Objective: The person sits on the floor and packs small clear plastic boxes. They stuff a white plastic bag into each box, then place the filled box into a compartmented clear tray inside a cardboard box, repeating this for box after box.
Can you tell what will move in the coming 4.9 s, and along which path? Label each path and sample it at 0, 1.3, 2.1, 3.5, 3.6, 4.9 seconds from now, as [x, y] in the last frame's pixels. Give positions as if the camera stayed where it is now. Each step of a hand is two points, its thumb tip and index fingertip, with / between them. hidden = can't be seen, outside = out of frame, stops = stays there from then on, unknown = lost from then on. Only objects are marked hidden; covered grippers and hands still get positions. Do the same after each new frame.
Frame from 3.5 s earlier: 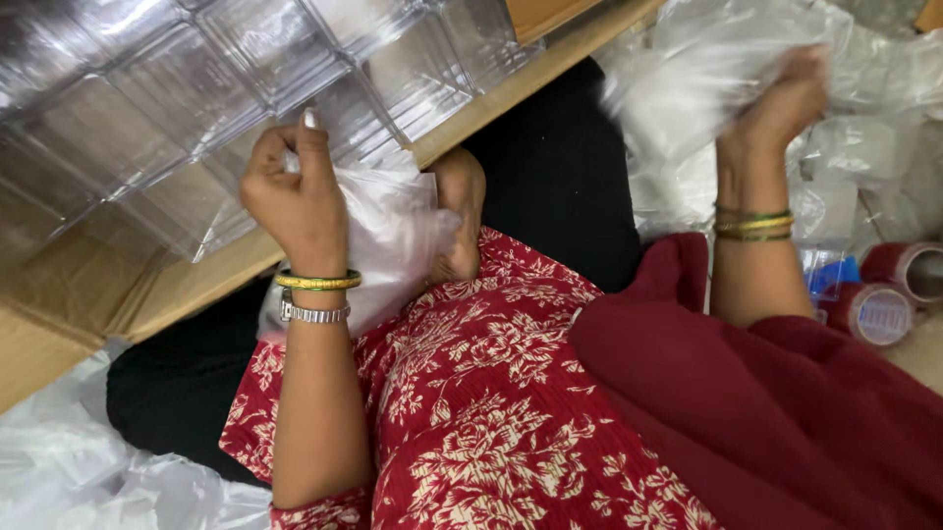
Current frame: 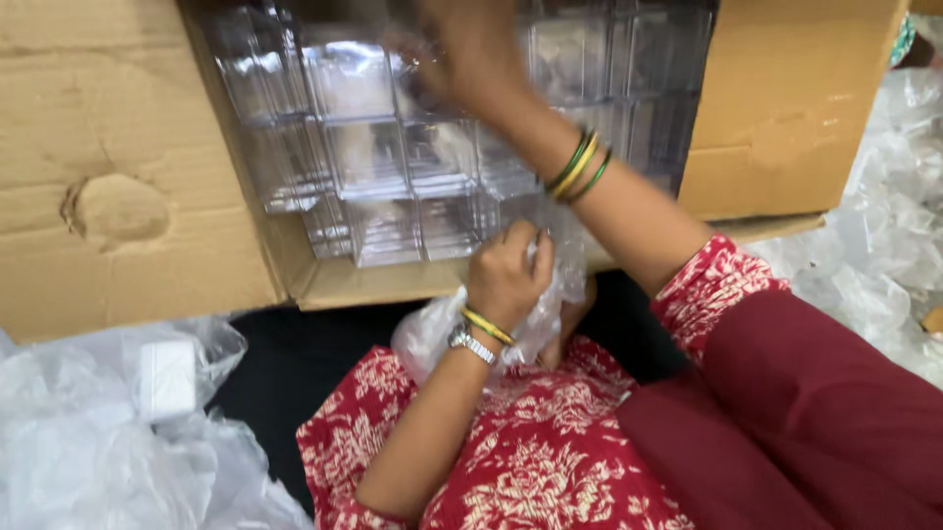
bunch of white plastic bags: [479, 324] [486, 358] [464, 332] [520, 430] [502, 417] [467, 380]
small clear plastic box: [420, 62] [389, 152] stops
thin translucent plastic bag: hidden [508, 307] [384, 192] [508, 408] [493, 413] [500, 357]
left hand: [546, 235]/[532, 245] [494, 289]/[480, 285] [382, 232]/[388, 241] [521, 337]/[520, 317] [509, 333]/[505, 318] [420, 269]/[428, 275]
right hand: [399, 59]/[406, 10] [528, 263]/[523, 253] [600, 140]/[587, 160] [590, 265]/[574, 272] [594, 281]/[573, 261] [496, 201]/[492, 219]

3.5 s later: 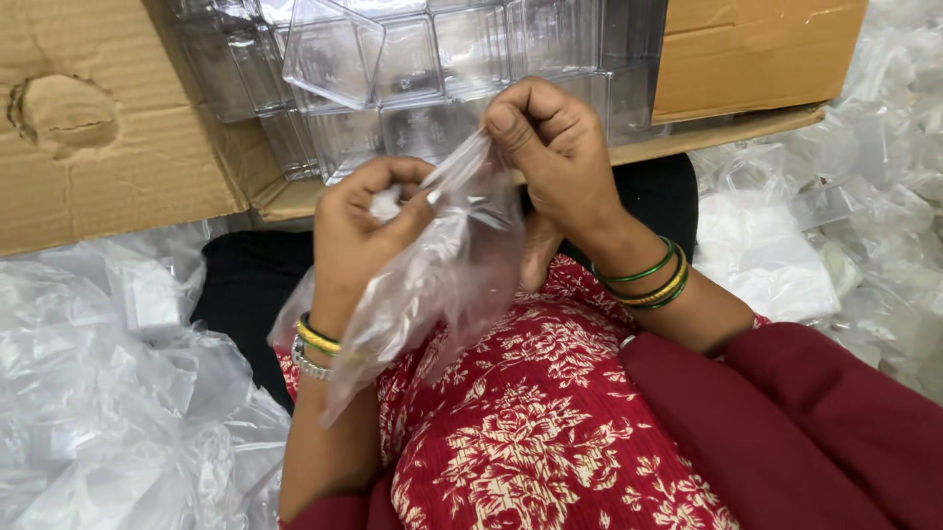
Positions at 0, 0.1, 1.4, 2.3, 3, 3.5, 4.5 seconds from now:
bunch of white plastic bags: [442, 287] [424, 275] [408, 262] [398, 184] [425, 203] [469, 270] [457, 243]
small clear plastic box: [333, 54] [333, 54] [333, 54] [343, 72] [388, 85] [615, 227] hidden
thin translucent plastic bag: [427, 265] [412, 268] [435, 235] [338, 74] [379, 83] [598, 214] hidden
left hand: [438, 199]/[436, 180] [425, 194]/[421, 181] [357, 157]/[367, 166] [286, 71]/[293, 79] [356, 75]/[356, 67] [526, 173]/[536, 168] [500, 118]/[487, 107]
right hand: [490, 114]/[481, 128] [494, 128]/[478, 116] [416, 75]/[415, 95] outside [400, 15]/[393, 5] [614, 154]/[579, 147] [872, 80]/[888, 74]

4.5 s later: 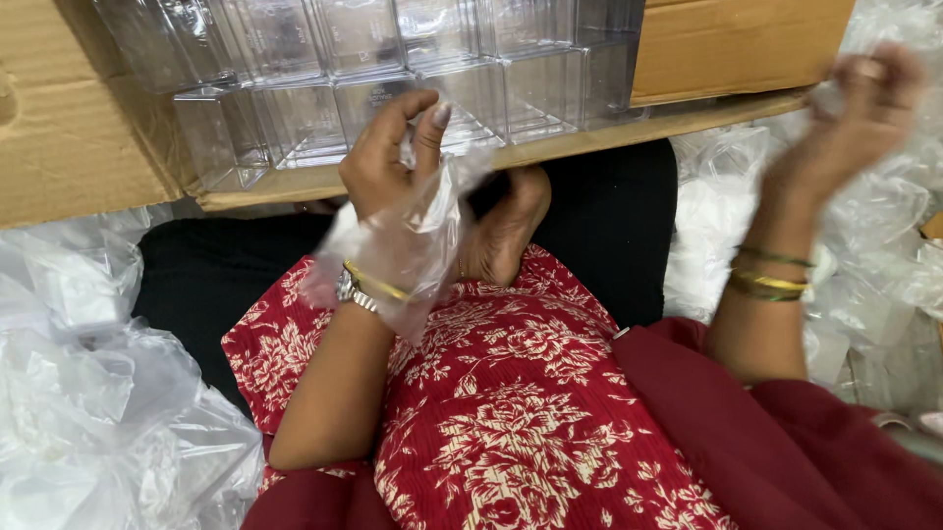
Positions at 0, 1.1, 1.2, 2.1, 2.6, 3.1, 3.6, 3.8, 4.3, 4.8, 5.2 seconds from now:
bunch of white plastic bags: [405, 243] [389, 280] [385, 282] [359, 272] [366, 235] [385, 239] [374, 243] [377, 239] [376, 240] [402, 293] [448, 232]
thin translucent plastic bag: hidden [473, 239] [444, 218] [402, 232] [385, 168] [365, 149] [360, 117] [359, 121] [350, 127] [450, 215] [763, 182]
small clear plastic box: [376, 115] [376, 115] [376, 115] [376, 115] [376, 115] [376, 115] [376, 115] [376, 115] [357, 126] [451, 240] [746, 188]
left hand: [448, 103]/[436, 90] [422, 210]/[387, 130] [390, 196]/[353, 134] [372, 179]/[361, 187] [338, 120]/[328, 101] [307, 117]/[320, 120] [322, 119]/[307, 88] [326, 108]/[317, 94] [285, 116]/[301, 117] [384, 140]/[400, 147] [433, 135]/[414, 116]
right hand: [860, 63]/[877, 57] [437, 154]/[429, 105] [452, 134]/[451, 86] [447, 110]/[451, 99] [424, 105]/[394, 71] [423, 68]/[412, 54] [398, 99]/[395, 69] [407, 90]/[405, 89] [394, 76]/[395, 77] [477, 126]/[463, 120] [849, 172]/[840, 189]

